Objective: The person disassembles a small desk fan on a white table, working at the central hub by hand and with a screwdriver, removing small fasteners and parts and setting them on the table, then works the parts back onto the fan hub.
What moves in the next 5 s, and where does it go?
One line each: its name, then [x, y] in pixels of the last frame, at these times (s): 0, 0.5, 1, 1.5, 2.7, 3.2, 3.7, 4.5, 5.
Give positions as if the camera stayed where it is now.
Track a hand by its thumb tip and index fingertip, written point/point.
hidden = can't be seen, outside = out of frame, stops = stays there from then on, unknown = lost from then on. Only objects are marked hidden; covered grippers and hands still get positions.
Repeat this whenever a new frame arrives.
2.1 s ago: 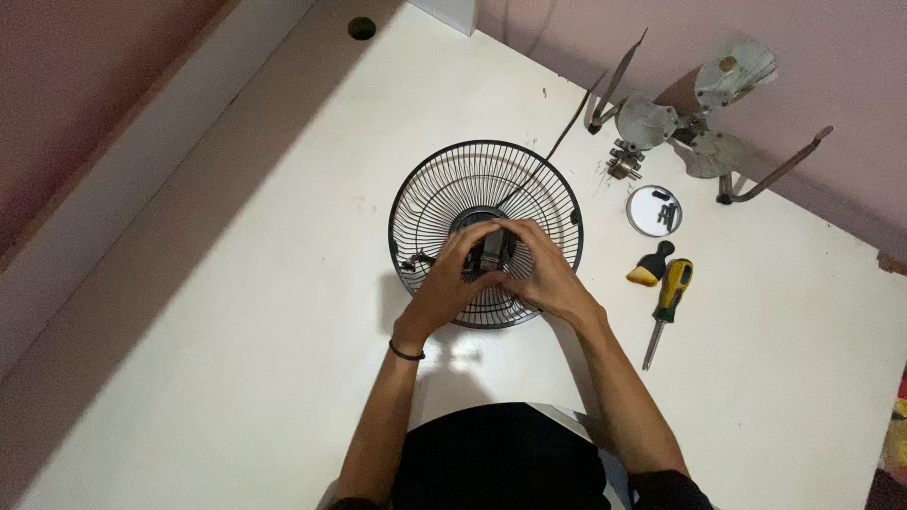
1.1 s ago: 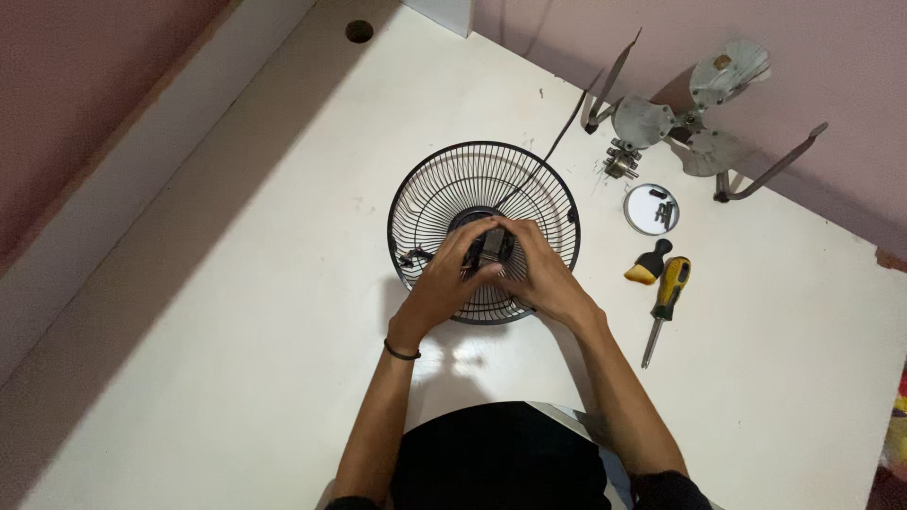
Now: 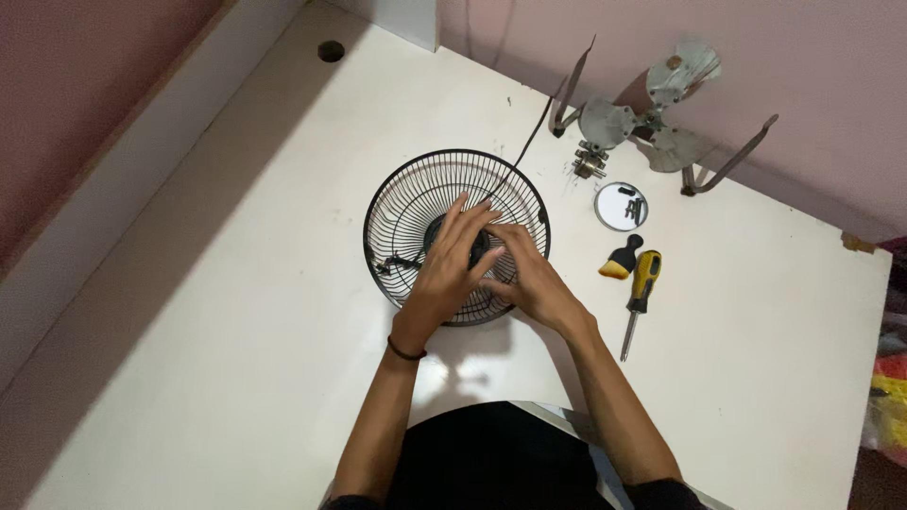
cylindrical metal rotor with shaft: [585, 167] [585, 167] [585, 167] [585, 167] [585, 167] [585, 167] [573, 175] [639, 198] [622, 224]
left hand: [500, 255]/[496, 214] [520, 247]/[527, 209] [566, 259]/[579, 228] [585, 271]/[592, 240] [568, 261]/[561, 247] [535, 233]/[523, 204] [530, 224]/[516, 198] [605, 251]/[597, 220] [609, 266]/[603, 232]
right hand: [481, 287]/[486, 225] [514, 269]/[516, 235] [562, 268]/[563, 247] [598, 272]/[596, 256] [585, 254]/[588, 242] [589, 257]/[587, 248] [590, 259]/[588, 249] [619, 257]/[619, 240] [615, 259]/[616, 252]

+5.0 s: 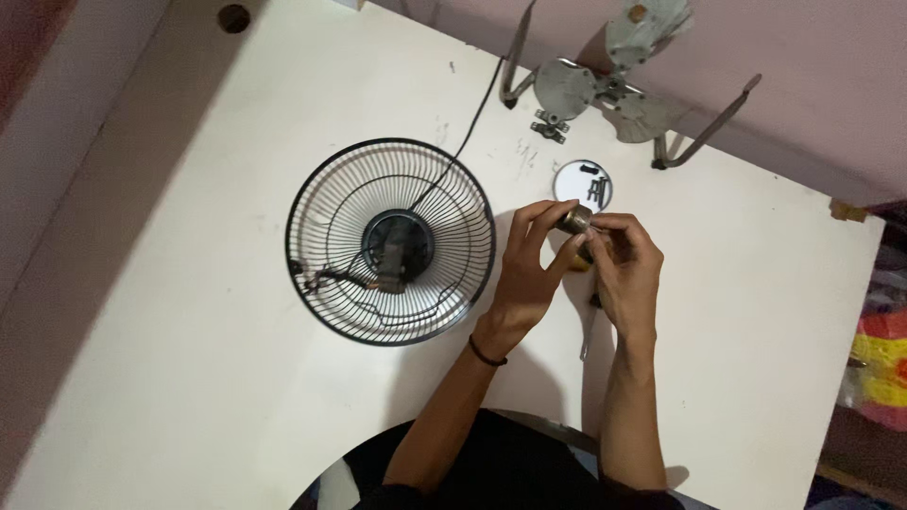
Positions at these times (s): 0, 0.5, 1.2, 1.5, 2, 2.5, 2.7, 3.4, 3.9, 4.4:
dark motor stator block: [393, 264] [393, 264] [419, 247] stops
cylindrical metal rotor with shaft: [575, 220] [503, 239] [462, 242] [458, 244] [457, 246] [434, 256] [431, 258] [430, 255] [433, 251] [438, 247]
left hand: [581, 241]/[574, 204] [514, 248]/[502, 210] [455, 243]/[430, 210] [453, 236]/[434, 205] [452, 239]/[435, 206] [455, 249]/[431, 208] [453, 251]/[430, 207] [457, 249]/[430, 206] [462, 247]/[437, 205] [443, 265]/[431, 215]
right hand: [590, 229]/[591, 222] [536, 236]/[536, 226] [500, 231]/[496, 226] [497, 233]/[494, 226] [495, 235]/[492, 228] [472, 247]/[473, 237] [468, 247]/[469, 236] [468, 245]/[468, 233] stops

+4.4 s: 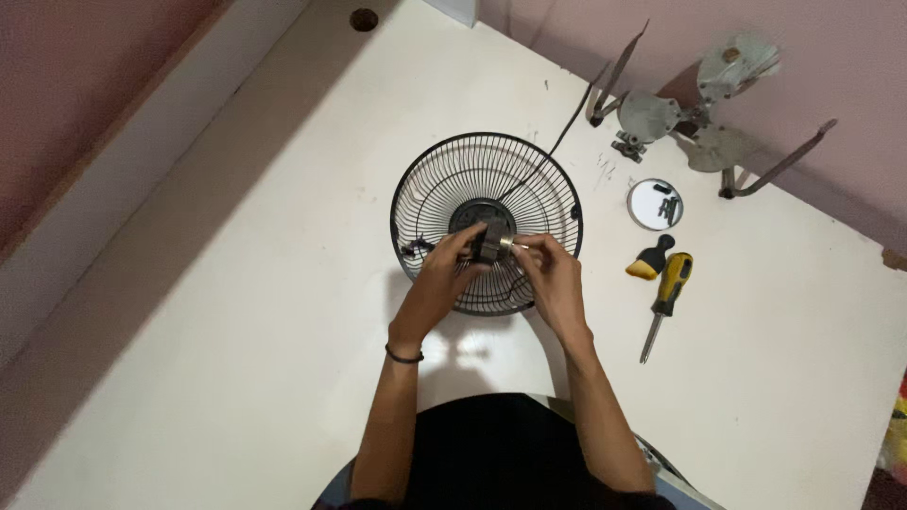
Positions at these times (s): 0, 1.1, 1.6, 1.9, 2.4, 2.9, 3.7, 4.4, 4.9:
left hand: [490, 270]/[487, 221] [496, 267]/[478, 218] [496, 268]/[480, 215] [499, 264]/[478, 213] [475, 230]/[475, 205] [550, 245]/[562, 233] [605, 220]/[605, 197] [570, 208]/[562, 186] [566, 222]/[551, 202]
right hand: [516, 249]/[516, 244] [506, 241]/[507, 231] [507, 244]/[508, 229] [505, 244]/[507, 227] [513, 238]/[516, 220] [572, 240]/[575, 227] [605, 226]/[604, 219] [614, 230]/[604, 229] [605, 239]/[589, 241]

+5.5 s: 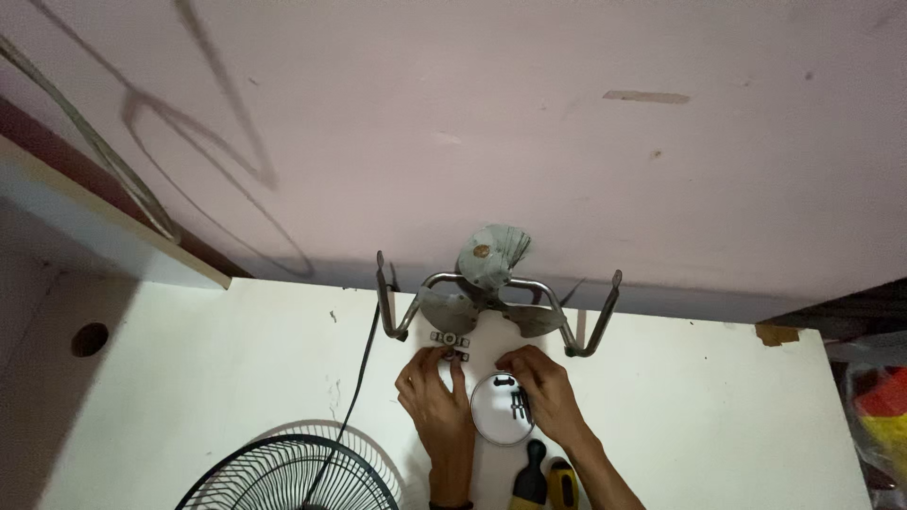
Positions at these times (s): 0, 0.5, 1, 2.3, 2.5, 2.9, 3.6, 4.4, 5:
small metal bearing bracket: [452, 356] [452, 355] [450, 355] [492, 413] [492, 452] outside outside outside outside
left hand: [460, 364]/[444, 352] [463, 365]/[447, 353] [465, 360]/[445, 350] [527, 362]/[508, 330] [533, 387]/[511, 351] [524, 432]/[495, 391] [481, 485]/[443, 435] [392, 507]/[366, 466] [368, 499]/[356, 474]
right hand: [516, 359]/[502, 365] [515, 359]/[503, 365] [515, 349]/[501, 357] [525, 329]/[514, 324] [535, 343]/[519, 342] [515, 376]/[502, 378] [482, 416]/[473, 402] [399, 482]/[394, 462] [382, 489]/[378, 471]

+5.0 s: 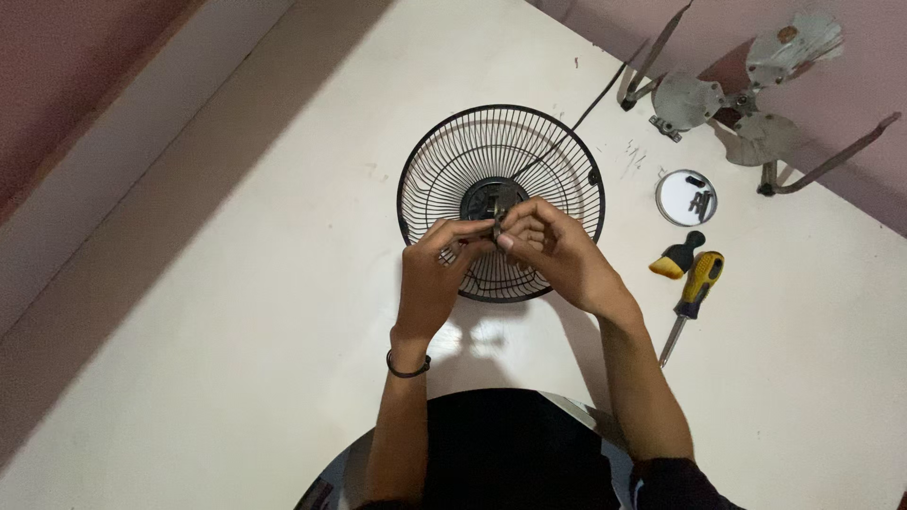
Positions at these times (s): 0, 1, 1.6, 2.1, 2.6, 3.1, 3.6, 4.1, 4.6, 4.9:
dark motor stator block: [502, 210] [503, 217] [504, 218] [504, 221] [508, 221] [516, 220] [525, 220] [520, 220] [509, 220] [508, 218]
cylindrical metal rotor with shaft: hidden [517, 215] [517, 217] [517, 219] [521, 219] [529, 220] [536, 221] [531, 221] [522, 221] [521, 219]
small metal bearing bracket: [497, 231] [475, 218] [486, 220] [490, 222] [494, 223] [501, 223] [510, 222] [505, 224] [496, 222] [497, 221]
left hand: [489, 246]/[492, 222] [464, 220]/[466, 203] [477, 224]/[481, 207] [483, 224]/[486, 208] [487, 227]/[489, 209] [494, 227]/[496, 212] [504, 231]/[505, 212] [496, 231]/[501, 213] [487, 228]/[492, 209] [491, 225]/[493, 209]
right hand: [503, 245]/[504, 233] [537, 227]/[538, 213] [539, 231]/[539, 218] [536, 232]/[537, 220] [526, 236]/[528, 216] [532, 234]/[533, 219] [539, 234]/[537, 214] [535, 233]/[532, 213] [528, 230]/[526, 211] [527, 232]/[528, 207]

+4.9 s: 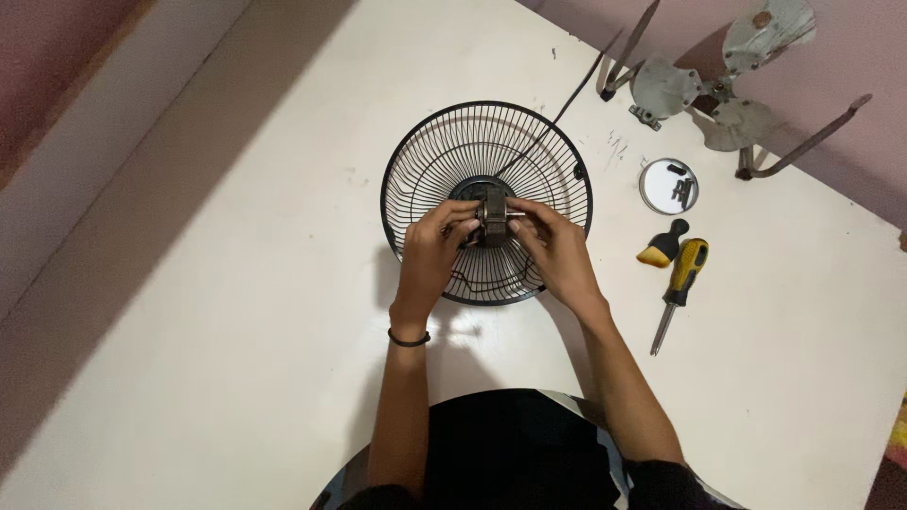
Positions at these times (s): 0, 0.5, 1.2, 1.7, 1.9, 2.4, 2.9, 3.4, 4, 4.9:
cylindrical metal rotor with shaft: [507, 215] [510, 215] [506, 211] [504, 212] [505, 213] [504, 214] [503, 212] [515, 224] [524, 225] [511, 223]
left hand: [475, 221]/[476, 204] [478, 223]/[477, 200] [475, 217]/[477, 196] [472, 218]/[476, 197] [473, 219]/[474, 202] [472, 217]/[477, 197] [472, 219]/[474, 195] [486, 232]/[484, 205] [492, 234]/[491, 203] [476, 227]/[479, 204]
right hand: [511, 225]/[510, 199] [514, 231]/[513, 205] [515, 229]/[513, 203] [510, 230]/[509, 209] [511, 227]/[510, 210] [509, 227]/[509, 212] [508, 228]/[511, 211] [503, 252]/[512, 200] [506, 254]/[522, 200] [496, 253]/[508, 193]

